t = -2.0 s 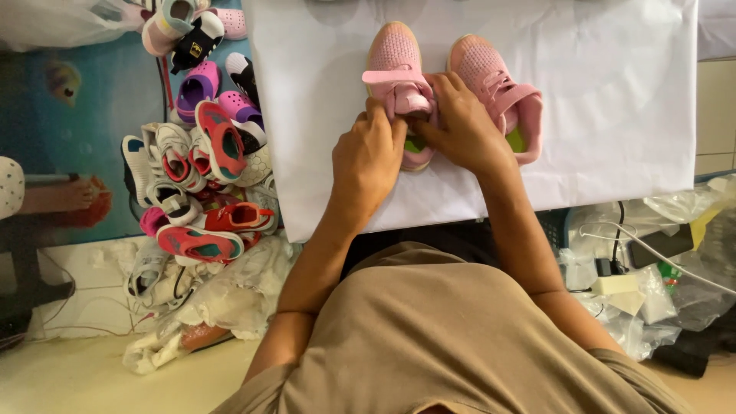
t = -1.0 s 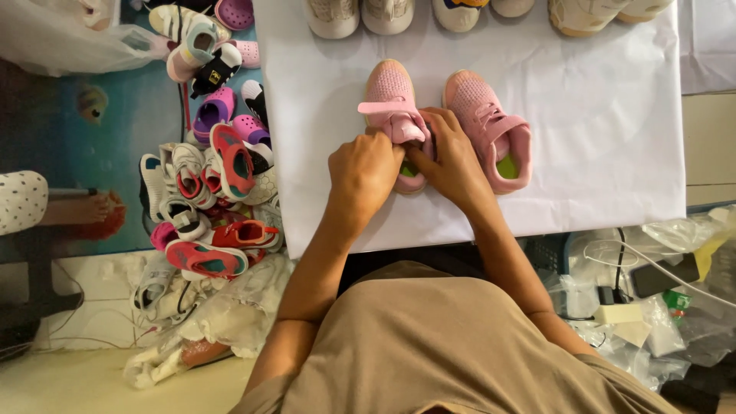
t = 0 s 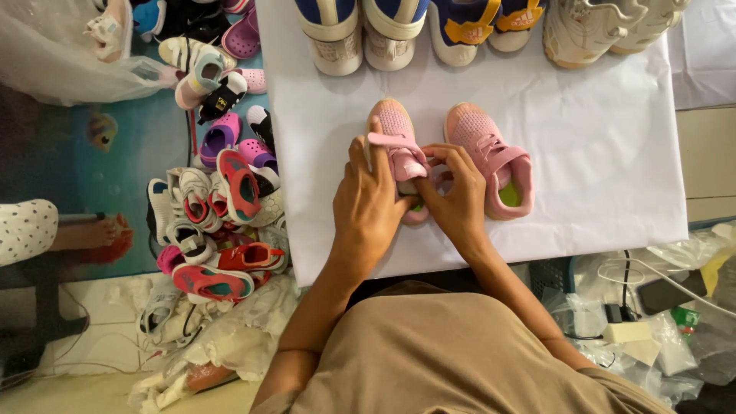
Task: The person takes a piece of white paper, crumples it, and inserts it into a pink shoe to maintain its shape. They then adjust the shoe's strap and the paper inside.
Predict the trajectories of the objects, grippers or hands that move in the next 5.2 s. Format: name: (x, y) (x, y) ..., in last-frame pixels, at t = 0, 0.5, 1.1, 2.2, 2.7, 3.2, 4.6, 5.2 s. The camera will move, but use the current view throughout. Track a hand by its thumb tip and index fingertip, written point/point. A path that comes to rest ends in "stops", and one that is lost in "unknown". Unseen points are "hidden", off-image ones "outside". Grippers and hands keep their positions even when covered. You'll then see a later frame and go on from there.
pink knit sneaker with strap: (399, 155) (396, 153) (402, 157) (400, 146) (399, 139) (400, 139) (404, 139) (397, 147)
left hand: (417, 205)/(374, 130) (410, 188)/(390, 128) (404, 195)/(396, 130) (406, 180)/(391, 124) (410, 170)/(413, 167) (399, 174)/(406, 152) (403, 180)/(384, 148) (376, 174)/(363, 141)
right hand: (413, 174)/(422, 155) (414, 176)/(421, 154) (410, 182)/(423, 161) (418, 176)/(423, 145) (421, 166)/(424, 143) (416, 149)/(424, 128) (401, 159)/(417, 158) (418, 170)/(420, 163)

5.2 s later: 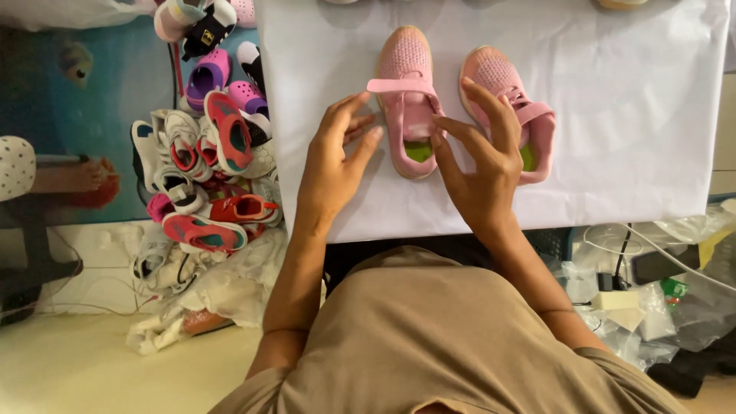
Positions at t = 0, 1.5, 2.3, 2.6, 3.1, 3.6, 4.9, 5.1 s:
pink knit sneaker with strap: (408, 101) (405, 91) (411, 96) (411, 92) (415, 93) (418, 89) (414, 78) (415, 75)
left hand: (382, 132)/(368, 92) (383, 124)/(384, 121) (417, 118)/(386, 126) (398, 112)/(384, 126) (411, 122)/(383, 119) (404, 132)/(407, 85) (397, 100)/(407, 67) (399, 109)/(405, 61)
right hand: (431, 130)/(434, 121) (406, 121)/(415, 117) (436, 112)/(441, 99) (447, 110)/(443, 92) (436, 139)/(432, 55) (436, 120)/(427, 55) (437, 103)/(443, 76) (439, 99)/(441, 60)

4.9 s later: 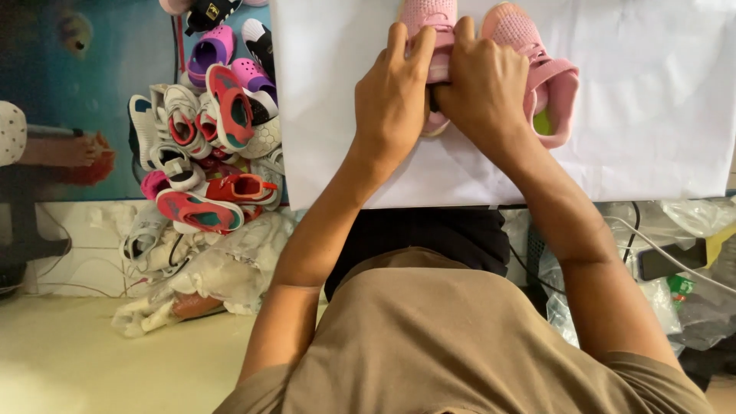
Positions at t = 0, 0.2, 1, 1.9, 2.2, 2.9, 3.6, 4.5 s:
pink knit sneaker with strap: (434, 51) (434, 47) (420, 69) (428, 75) (427, 76) (456, 70) (423, 97) (400, 69)
left hand: (414, 74)/(427, 37) (415, 84)/(426, 31) (408, 112)/(407, 69) (462, 155)/(444, 118) (440, 164)/(447, 118) (411, 120)/(391, 87) (433, 139)/(421, 79) (394, 88)/(403, 73)
right hand: (455, 80)/(463, 50) (458, 75)/(463, 32) (437, 112)/(449, 53) (444, 129)/(450, 74) (458, 110)/(447, 74) (462, 108)/(507, 24) (415, 131)/(455, 63) (415, 172)/(427, 94)

